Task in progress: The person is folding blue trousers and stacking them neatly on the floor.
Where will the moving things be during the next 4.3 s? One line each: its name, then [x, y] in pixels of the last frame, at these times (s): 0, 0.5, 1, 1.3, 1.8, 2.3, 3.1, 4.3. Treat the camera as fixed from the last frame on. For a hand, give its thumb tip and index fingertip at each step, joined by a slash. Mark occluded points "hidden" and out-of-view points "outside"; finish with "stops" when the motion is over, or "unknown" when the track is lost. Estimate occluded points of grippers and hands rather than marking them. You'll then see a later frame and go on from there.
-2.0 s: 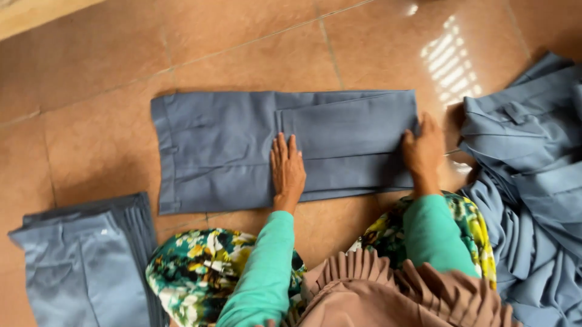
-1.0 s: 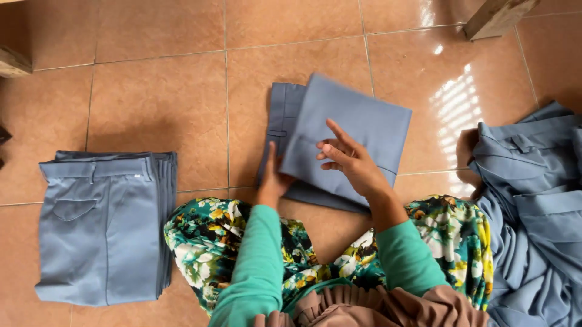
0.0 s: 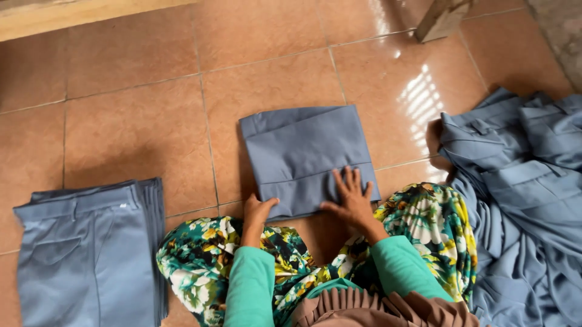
blue trousers: [309, 162] [274, 169] [307, 158] [301, 155] [305, 176] [109, 186] [87, 268] [78, 266]
left hand: [280, 202]/[265, 200] [247, 188]/[245, 175] [318, 201]/[322, 225] [297, 193]/[291, 200] [293, 208]/[280, 198] [100, 226]/[83, 216] [117, 310]/[99, 326] [170, 193]/[136, 188]
right hand: [323, 206]/[334, 171] [327, 220]/[305, 189] [328, 206]/[328, 202] [325, 203]/[328, 200] [366, 152]/[360, 157] [186, 99]/[188, 81] [142, 203]/[144, 184] [194, 168]/[188, 141]

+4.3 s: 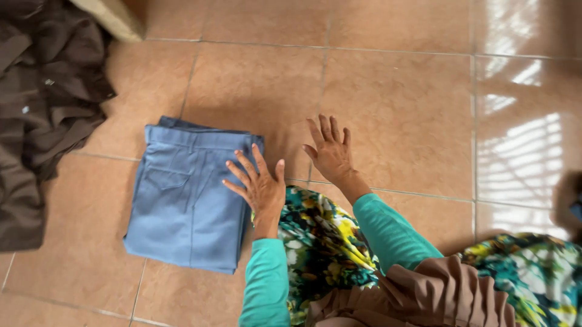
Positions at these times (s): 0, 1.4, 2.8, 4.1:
left hand: [281, 162]/[253, 147] outside outside [519, 200]/[471, 211]
right hand: [304, 146]/[310, 119] outside outside [578, 316]/[578, 314]

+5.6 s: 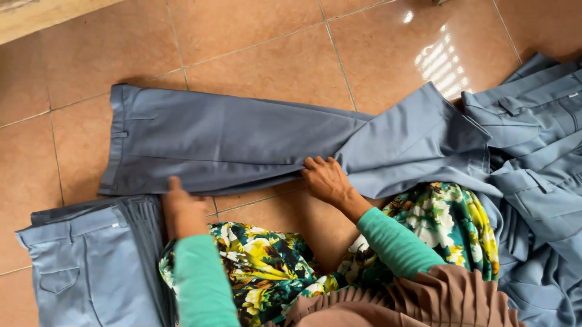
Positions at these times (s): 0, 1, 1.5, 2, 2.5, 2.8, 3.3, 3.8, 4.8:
blue trousers: [291, 145] [267, 91] [250, 144] [250, 146] [254, 151] [250, 150] [259, 150] [256, 150] [282, 153]
left hand: [169, 172]/[178, 189] [95, 128]/[117, 124] [190, 181]/[159, 194] [268, 193]/[267, 185] [265, 192]/[265, 189] [295, 170]/[294, 159] [247, 148]/[239, 132] [285, 130]/[277, 112] [293, 166]/[290, 156]
right hand: [305, 177]/[310, 177] [400, 89]/[387, 84] [393, 156]/[393, 146] [381, 154]/[395, 144] [383, 173]/[397, 159] [360, 144]/[369, 127] [366, 142]/[374, 123] [352, 138]/[357, 117] [413, 145]/[411, 131]

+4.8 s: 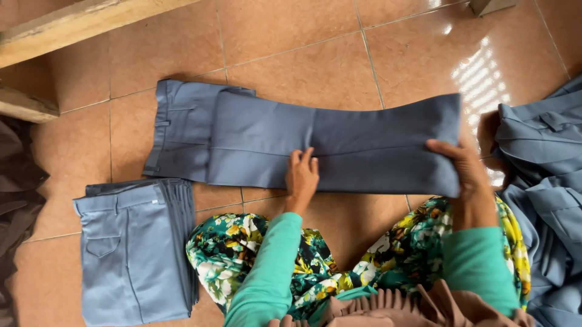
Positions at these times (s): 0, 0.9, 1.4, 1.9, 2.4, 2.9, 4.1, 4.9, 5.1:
blue trousers: [305, 145] [297, 145] [297, 148] [297, 146] [296, 155] [301, 148] [333, 158] [317, 165] [277, 173]
left hand: [314, 160]/[312, 150] [274, 145]/[291, 149] [331, 162]/[333, 139] [322, 141]/[313, 122] [310, 152]/[301, 134] [316, 176]/[305, 162] [277, 183]/[262, 173] [281, 195]/[279, 185] [258, 183]/[247, 167]
right hand: [433, 147]/[434, 133] [317, 147]/[335, 123] [340, 147]/[344, 130] [372, 138]/[385, 119] [418, 144]/[436, 129] [417, 168]/[424, 154] [353, 183]/[359, 161] [343, 220]/[338, 179] [339, 216]/[320, 187]

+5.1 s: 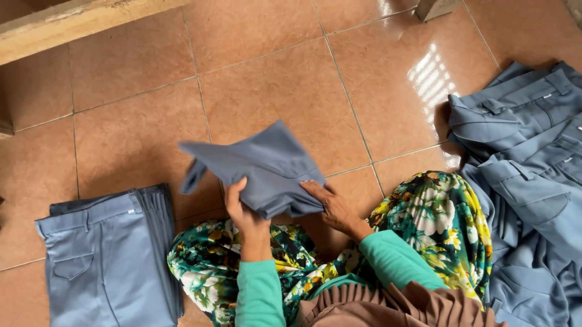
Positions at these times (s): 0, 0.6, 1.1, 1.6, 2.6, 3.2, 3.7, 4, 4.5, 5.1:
blue trousers: [259, 171] [301, 146] [301, 159] [169, 187] [85, 285] [88, 266] [88, 266] [88, 266] hidden hidden
blue trousers: [541, 191] [541, 191] [541, 191] [541, 191] [541, 191] [541, 191] [541, 191] [541, 191] [541, 191] outside
left hand: [243, 179]/[230, 165] [296, 199]/[304, 224] [299, 199]/[287, 195] [159, 208]/[155, 199] [120, 311]/[77, 323] [167, 190]/[145, 182] [218, 169]/[203, 160] [278, 150]/[267, 138] [430, 147]/[428, 130] [538, 169]/[559, 140]
right hand: [322, 208]/[302, 181] [323, 194]/[325, 189] [351, 155]/[346, 159] [257, 100]/[256, 93] [145, 210]/[143, 182] [183, 178]/[174, 153] [231, 160]/[229, 134] [299, 145]/[305, 121] [453, 137]/[477, 117] [573, 162]/[580, 158]

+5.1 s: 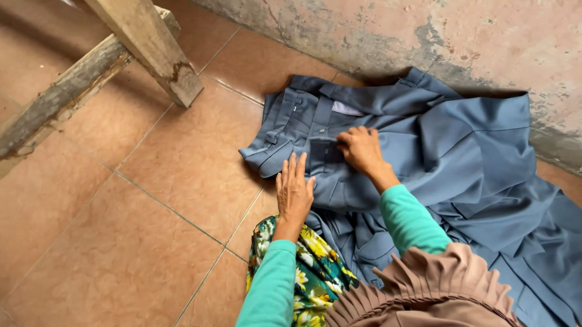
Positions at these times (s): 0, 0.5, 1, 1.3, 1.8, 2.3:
blue trousers: [418, 150] [420, 134] [417, 155] [424, 163] [333, 170] [188, 164]
left hand: [313, 179]/[303, 154] [338, 211]/[336, 203] [298, 162]/[307, 153] [288, 171]/[292, 160] [199, 162]/[206, 152] [97, 228]/[101, 212]
right hand: [338, 148]/[340, 143] [344, 128]/[341, 120] [322, 147]/[317, 142] [319, 152]/[310, 139] [355, 142]/[347, 136] [280, 137]/[275, 138]

